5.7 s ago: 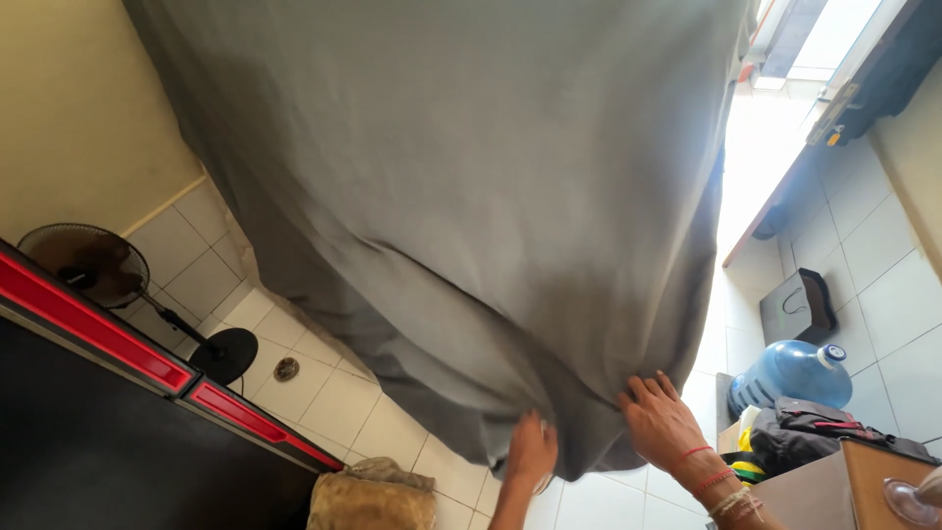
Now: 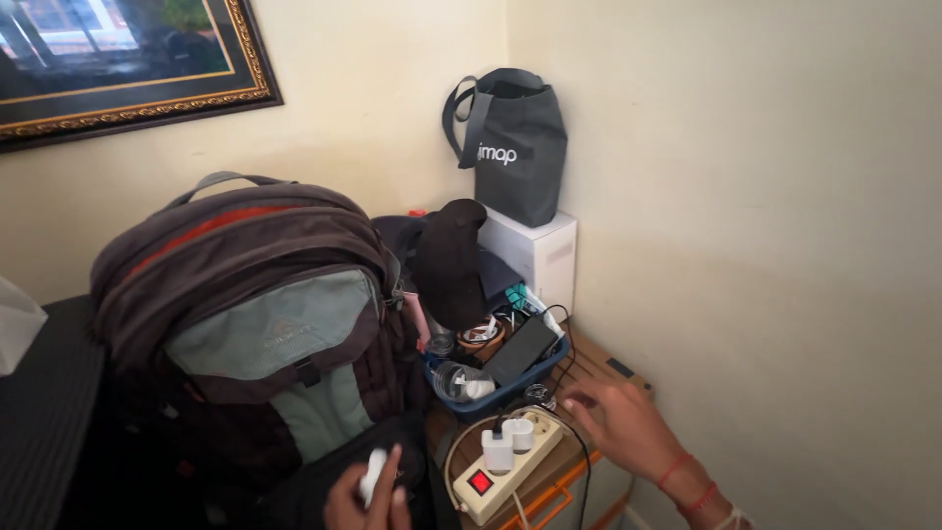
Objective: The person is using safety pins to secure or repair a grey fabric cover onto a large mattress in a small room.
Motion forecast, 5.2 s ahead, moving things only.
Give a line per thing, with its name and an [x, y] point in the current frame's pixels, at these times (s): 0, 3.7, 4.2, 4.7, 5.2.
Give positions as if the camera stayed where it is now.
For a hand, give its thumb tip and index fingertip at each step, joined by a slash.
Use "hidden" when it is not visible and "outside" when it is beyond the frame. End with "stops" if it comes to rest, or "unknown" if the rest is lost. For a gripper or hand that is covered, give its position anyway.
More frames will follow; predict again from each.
left hand: [399, 487]/[396, 451] [484, 365]/[489, 361] [499, 361]/[498, 347] [473, 346]/[466, 344] [475, 340]/[475, 293]
right hand: [568, 401]/[561, 404] [492, 377]/[473, 315] [491, 387]/[480, 303] [489, 378]/[483, 313] [503, 375]/[496, 321]

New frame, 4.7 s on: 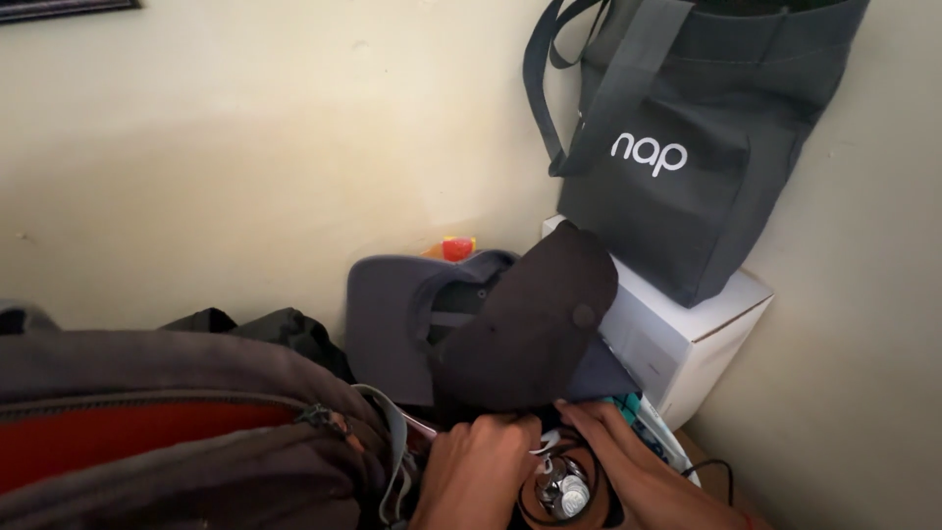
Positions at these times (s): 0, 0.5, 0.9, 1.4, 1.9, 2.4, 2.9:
black baseball cap: [530, 327] [517, 319] [540, 339] [540, 339] [593, 376] [591, 384] [585, 385]
flat black rectangular case: hidden hidden [623, 510] [790, 478] [737, 510] [705, 510] [692, 524]
left hand: [531, 461]/[520, 453] [538, 463]/[544, 372] outside/[560, 405] outside/[567, 408] outside [564, 520]/[559, 510] outside/[572, 502]
right hand: outside/[550, 400] outside/[570, 416] outside/[627, 486] [820, 506]/[829, 477] [756, 529]/[774, 513] outside/[721, 486] outside/[699, 494]

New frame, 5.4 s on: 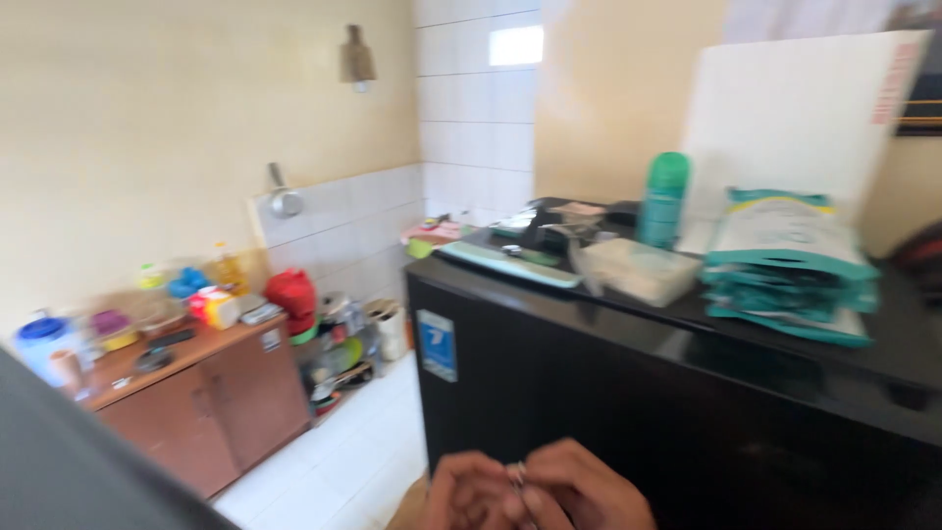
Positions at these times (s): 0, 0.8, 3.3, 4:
small metal safety pin: [517, 474] [275, 508] outside outside
left hand: [511, 498]/[496, 476] [272, 501]/[271, 505] outside/[4, 397] outside
right hand: [521, 489]/[514, 482] [276, 494]/[272, 518] [12, 384]/outside outside

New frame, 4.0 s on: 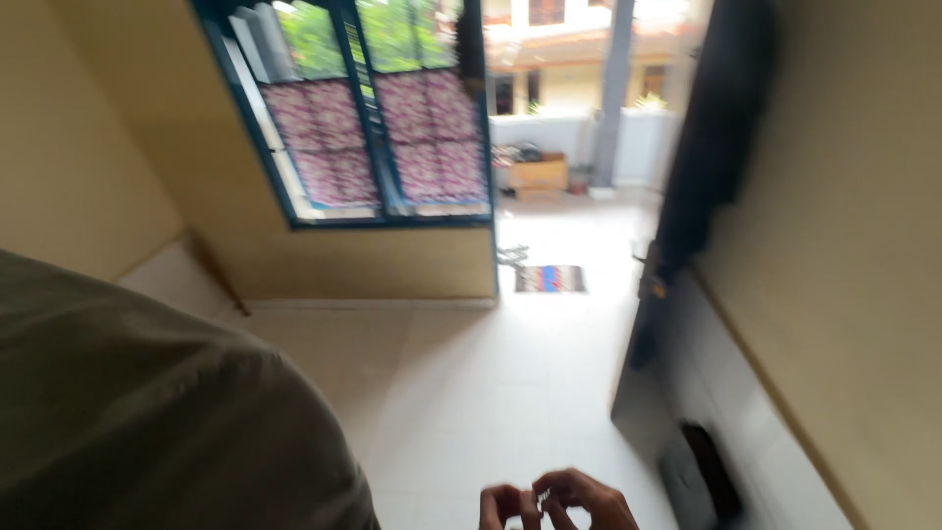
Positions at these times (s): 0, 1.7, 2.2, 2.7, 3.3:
left hand: [522, 494]/[525, 504] [438, 220]/[439, 224] unknown
right hand: [549, 496]/[533, 493] [441, 209]/[442, 212] [408, 189]/[409, 196] [445, 231]/[444, 231] [465, 249]/[467, 244]

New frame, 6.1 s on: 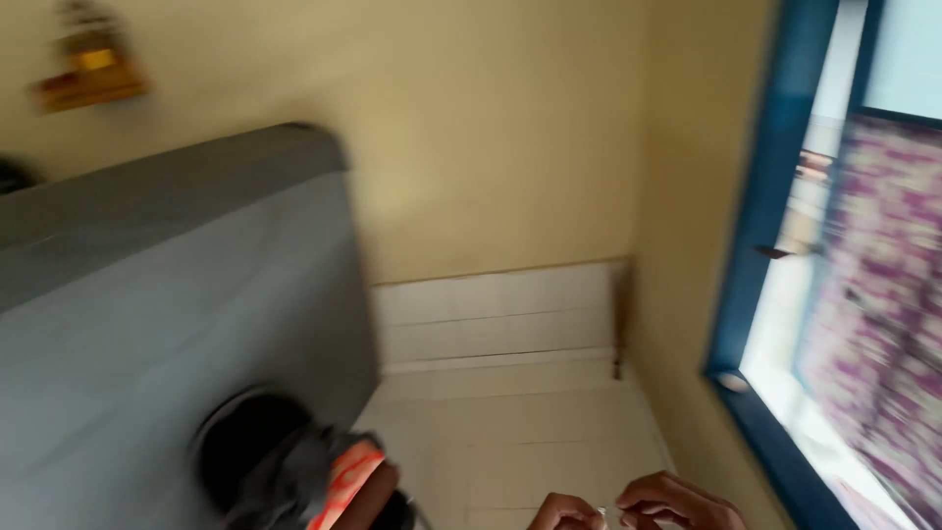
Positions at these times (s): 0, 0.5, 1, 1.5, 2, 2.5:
small metal safety pin: [605, 514] [408, 450] [242, 482] outside outside outside
left hand: [397, 466]/[360, 512] [401, 450]/[400, 460] [249, 479]/[258, 497] outside outside outside
right hand: [621, 517]/[620, 514] [417, 446]/[403, 449] [225, 496]/[226, 494] outside outside outside

